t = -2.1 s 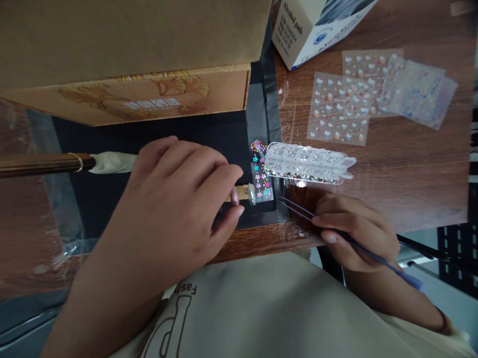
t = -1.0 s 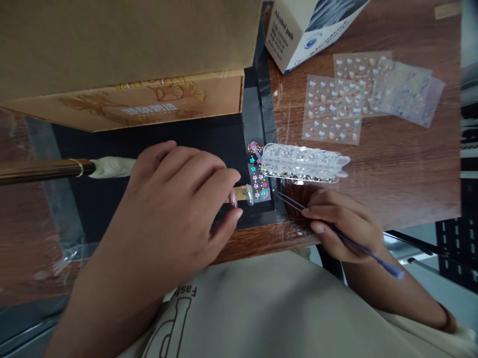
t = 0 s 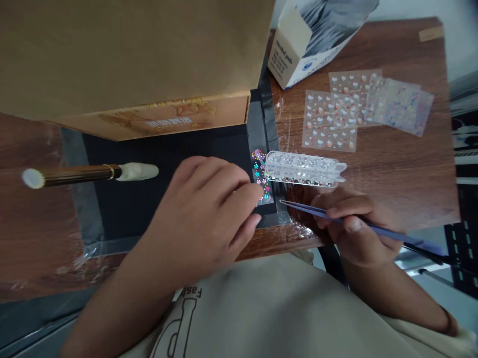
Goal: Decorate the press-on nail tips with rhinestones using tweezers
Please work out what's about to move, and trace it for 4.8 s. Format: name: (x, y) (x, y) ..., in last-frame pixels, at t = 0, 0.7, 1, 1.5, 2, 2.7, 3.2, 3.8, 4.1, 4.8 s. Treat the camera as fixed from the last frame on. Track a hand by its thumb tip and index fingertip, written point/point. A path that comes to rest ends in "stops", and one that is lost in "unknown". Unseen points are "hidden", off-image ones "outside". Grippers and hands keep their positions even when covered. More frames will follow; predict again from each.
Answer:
purple tweezers: (337, 229) (344, 227) (346, 224) (349, 223) (368, 248) (336, 255) (333, 254) (341, 252) (343, 250) (348, 243)
left hand: (251, 212)/(256, 201) (271, 224)/(263, 226) (272, 223)/(265, 228) (269, 219)/(269, 222) (192, 207)/(201, 182) (230, 190)/(227, 190) (227, 194)/(227, 191) (229, 194)/(226, 190) (227, 195)/(232, 189) (227, 197)/(233, 192)

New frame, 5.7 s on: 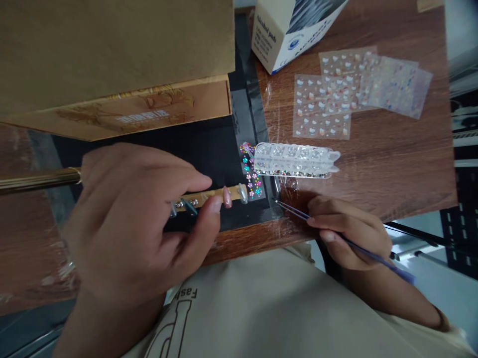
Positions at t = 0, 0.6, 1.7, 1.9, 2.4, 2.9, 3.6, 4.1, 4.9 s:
purple tweezers: (342, 237) (341, 226) (313, 263) (294, 251) (288, 248) stops
left hand: (214, 199)/(211, 189) (258, 225)/(258, 222) (176, 231)/(177, 208) (198, 217)/(204, 186) (199, 208)/(209, 191) stops
right hand: (320, 238)/(306, 231) (348, 223)/(327, 229) (292, 259)/(275, 252) (274, 245)/(261, 239) (268, 242)/(255, 235) stops

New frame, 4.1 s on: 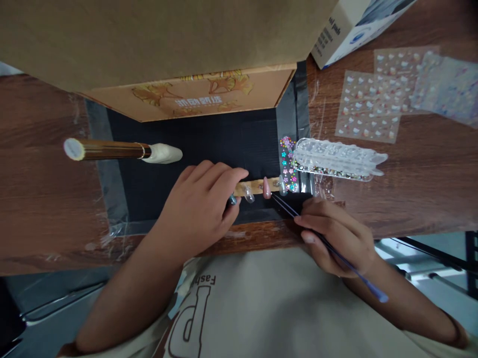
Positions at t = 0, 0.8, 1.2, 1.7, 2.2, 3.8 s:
purple tweezers: (327, 244) (326, 243) (325, 242) (326, 244) (400, 249) (391, 209)
wooden stand with press-on nail tips: (249, 188) (250, 188) (249, 188) (250, 189) (247, 188) (222, 167)
left hand: (233, 196)/(244, 179) (235, 195)/(244, 179) (235, 195)/(244, 179) (235, 195)/(245, 178) (232, 195)/(244, 178) (212, 179)/(213, 161)
right hand: (303, 234)/(293, 228) (301, 232)/(291, 224) (299, 232)/(290, 224) (300, 234)/(289, 226) (357, 245)/(343, 247) (367, 209)/(348, 214)

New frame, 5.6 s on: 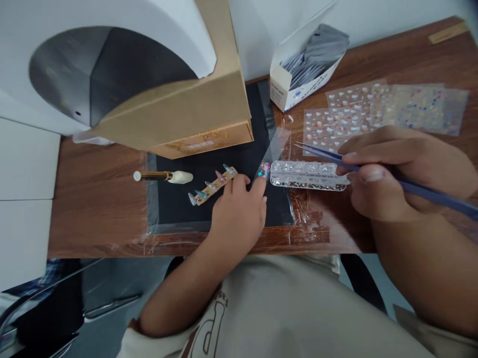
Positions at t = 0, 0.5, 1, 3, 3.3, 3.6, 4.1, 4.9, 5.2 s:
purple tweezers: (388, 176) (383, 181) (371, 180) (430, 215) (429, 221) (444, 213) (439, 215) (434, 212) (434, 212)
strip of colorful flower gems: (264, 171) (265, 176) (266, 189) (254, 161) stops
clear plastic rhinestone case: (310, 175) (310, 175) (310, 175) (310, 175) (310, 175) (310, 175) (323, 175) (332, 175) (333, 175)
left hand: (259, 197)/(260, 186) (257, 193)/(256, 188) (264, 209)/(258, 193) (234, 238)/(236, 242) (249, 235)/(254, 236) (309, 190)/(329, 162) (328, 173)/(329, 169) (343, 175)/(340, 173) (345, 174)/(343, 174)
right hand: (359, 167)/(335, 169) (350, 171)/(332, 171) (345, 174)/(329, 171) (407, 221)/(390, 216) (388, 220)/(376, 216) (393, 206)/(385, 207) (387, 204)/(387, 208) (381, 203)/(381, 206) (380, 203)/(379, 204)

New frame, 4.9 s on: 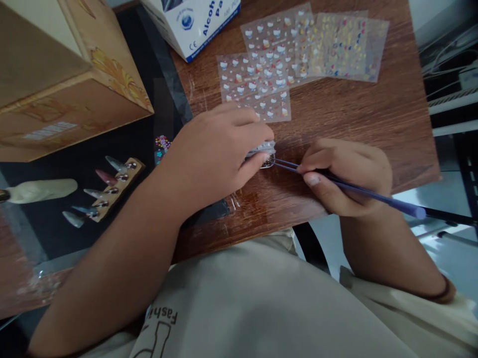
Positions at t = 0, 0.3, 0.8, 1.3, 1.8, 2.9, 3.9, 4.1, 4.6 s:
purple tweezers: (347, 185) (347, 185) (343, 187) (344, 188) (345, 188) (342, 190) (340, 190) (339, 191) (343, 193)
right hand: (302, 181)/(302, 185) (302, 182)/(300, 184) (300, 183)/(297, 187) (300, 184)/(295, 187) (300, 183)/(296, 188) (299, 186)/(296, 189) stops

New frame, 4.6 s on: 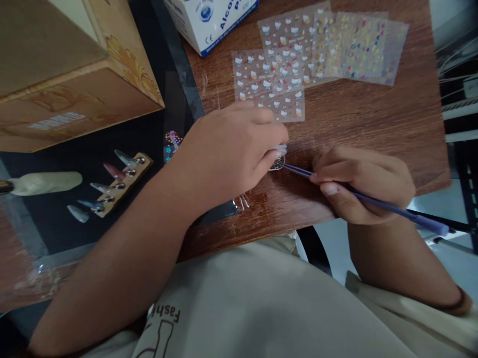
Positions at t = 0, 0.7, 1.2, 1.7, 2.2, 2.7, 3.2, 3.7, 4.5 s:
purple tweezers: (361, 196) (331, 242) (332, 237) (345, 207) (355, 207) (363, 203) (360, 204) (362, 204) (362, 200)
clear plastic rhinestone case: (273, 157) (263, 155) stops
left hand: (279, 150)/(280, 155) (245, 145)/(265, 136) (225, 149)/(246, 137) (229, 146)/(245, 140) (230, 144)/(245, 141) (235, 146)/(246, 141) (239, 150)/(247, 139) stops
right hand: (315, 190)/(309, 193) (309, 230)/(308, 242) (308, 227)/(305, 235) (308, 198)/(304, 199) (309, 196)/(307, 195) (314, 192)/(311, 193) (311, 193)/(309, 192) (309, 190)/(308, 192) (313, 188)/(308, 191)

